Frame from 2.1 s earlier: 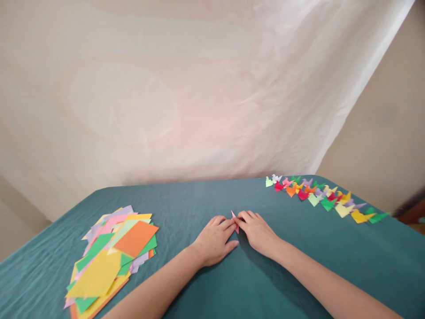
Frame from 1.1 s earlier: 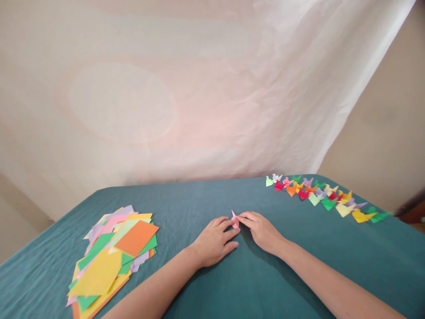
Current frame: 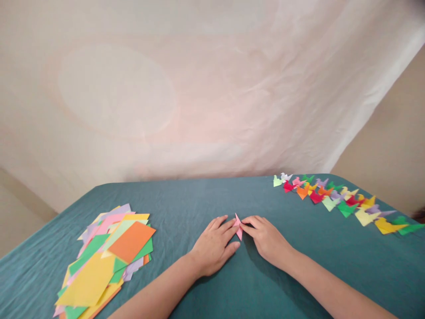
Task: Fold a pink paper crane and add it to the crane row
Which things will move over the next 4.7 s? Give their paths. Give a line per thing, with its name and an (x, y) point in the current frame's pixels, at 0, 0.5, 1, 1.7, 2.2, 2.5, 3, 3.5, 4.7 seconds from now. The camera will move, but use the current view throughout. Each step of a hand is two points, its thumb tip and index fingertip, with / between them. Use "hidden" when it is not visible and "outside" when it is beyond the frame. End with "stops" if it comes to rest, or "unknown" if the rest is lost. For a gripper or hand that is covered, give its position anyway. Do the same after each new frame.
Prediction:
partly folded pink paper crane: (238, 227) (238, 227) (238, 226) (241, 230) (239, 232) (239, 234) (239, 234) (239, 235) (243, 237)
left hand: (238, 245)/(242, 226) (235, 241)/(240, 228) (237, 230)/(233, 211) (244, 228)/(242, 229) (242, 234)/(241, 234) (242, 236)/(243, 236) (242, 238)/(240, 236) (240, 234)/(241, 238) (241, 225)/(244, 226)
right hand: (248, 233)/(237, 228) (246, 233)/(238, 230) (244, 233)/(238, 230) (245, 232)/(246, 239) (244, 238)/(247, 245) (246, 238)/(248, 243) (246, 241)/(247, 245) (246, 241)/(247, 247) (248, 236)/(252, 246)

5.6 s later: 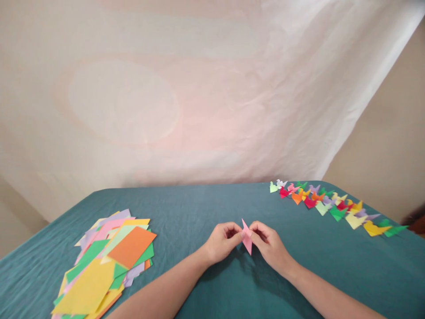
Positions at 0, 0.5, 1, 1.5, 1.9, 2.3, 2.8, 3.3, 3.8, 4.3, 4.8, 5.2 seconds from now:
partly folded pink paper crane: (247, 237) (248, 241) (247, 241) (244, 241) (244, 243) (245, 244) (241, 233) (242, 231) (242, 228) (245, 228) (243, 233) (240, 235)
left hand: (247, 234)/(245, 240) (249, 237)/(247, 244) (248, 238)/(246, 245) (246, 236)/(245, 242) (246, 238)/(244, 246) (247, 238)/(244, 246) (245, 232)/(244, 238) (246, 235)/(244, 240) (247, 239)/(244, 245) (248, 243)/(245, 250) (234, 229)/(241, 227) (232, 233)/(234, 233)

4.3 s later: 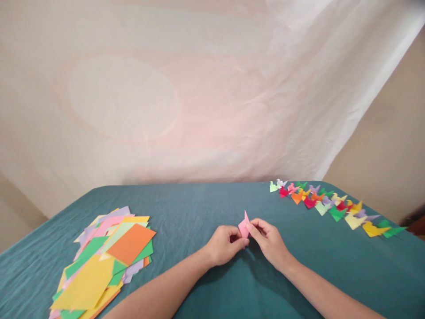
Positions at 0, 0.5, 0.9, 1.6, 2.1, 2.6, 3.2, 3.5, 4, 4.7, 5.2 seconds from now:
partly folded pink paper crane: (244, 227) (243, 232) (239, 234) stops
left hand: (248, 242)/(244, 249) (233, 228)/(241, 226) (232, 232)/(234, 232) (235, 236)/(236, 234) (241, 239)/(244, 236) (248, 253)/(245, 237) (244, 249)/(245, 236) (244, 248)/(245, 235) (243, 247)/(245, 236) (244, 253)/(245, 236) (245, 253)/(245, 236)
right hand: (249, 226)/(249, 234) (247, 227)/(247, 235) (244, 230)/(244, 235) (244, 232)/(244, 233) (248, 234)/(241, 237) (244, 232)/(242, 235) (247, 241)/(243, 234) (248, 241)/(243, 234) (247, 242)/(243, 234) (250, 250)/(243, 235) (247, 241)/(244, 235)

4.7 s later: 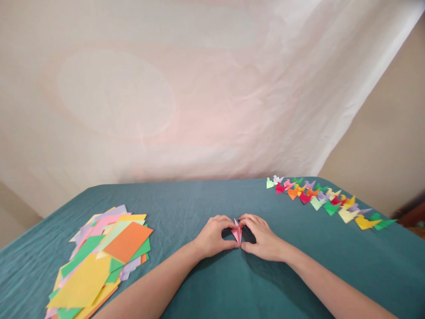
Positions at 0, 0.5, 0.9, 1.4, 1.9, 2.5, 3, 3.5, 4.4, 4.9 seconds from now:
left hand: (240, 248)/(241, 232) (241, 248)/(242, 232) (241, 245)/(241, 233) (240, 233)/(241, 234) (236, 226)/(237, 228) (234, 228)/(234, 227) (243, 242)/(242, 235) (251, 263)/(242, 229) stops
right hand: (246, 245)/(240, 230) (243, 236)/(241, 230) stops

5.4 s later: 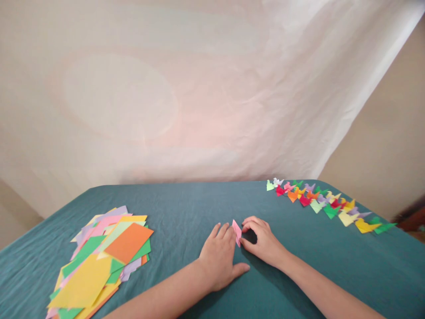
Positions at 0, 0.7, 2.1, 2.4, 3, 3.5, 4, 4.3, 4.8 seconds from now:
left hand: (253, 266)/(240, 234) (247, 266)/(240, 235) (241, 263)/(240, 235) (234, 264)/(241, 234) (230, 250)/(235, 228) (237, 259)/(236, 231) (238, 261)/(236, 232) (237, 260)/(236, 232) (229, 233)/(234, 224)
right hand: (245, 240)/(244, 233) (244, 240)/(240, 233) (241, 240)/(236, 235) (241, 239)/(236, 236) stops

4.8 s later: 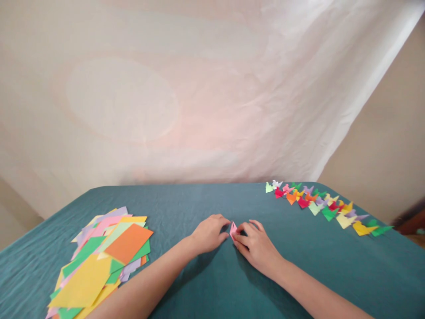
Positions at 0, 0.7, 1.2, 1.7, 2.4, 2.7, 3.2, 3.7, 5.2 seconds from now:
partly folded pink paper crane: (234, 231) (235, 232) (237, 232) (241, 228) (241, 229) (241, 231) (240, 232) (240, 233) (240, 222)
left hand: (228, 234)/(233, 226) (235, 234)/(233, 222) (236, 234)/(233, 230) (241, 230)/(238, 230) (242, 225)/(240, 229) (241, 224)/(239, 227) (239, 221)/(237, 227) stops
right hand: (237, 239)/(232, 239) (237, 242)/(236, 247) (239, 237)/(239, 229) (243, 231)/(245, 239) (242, 231)/(245, 240) (242, 232)/(246, 243) (241, 234)/(245, 242) (241, 235)/(245, 243) (240, 230)/(243, 244)

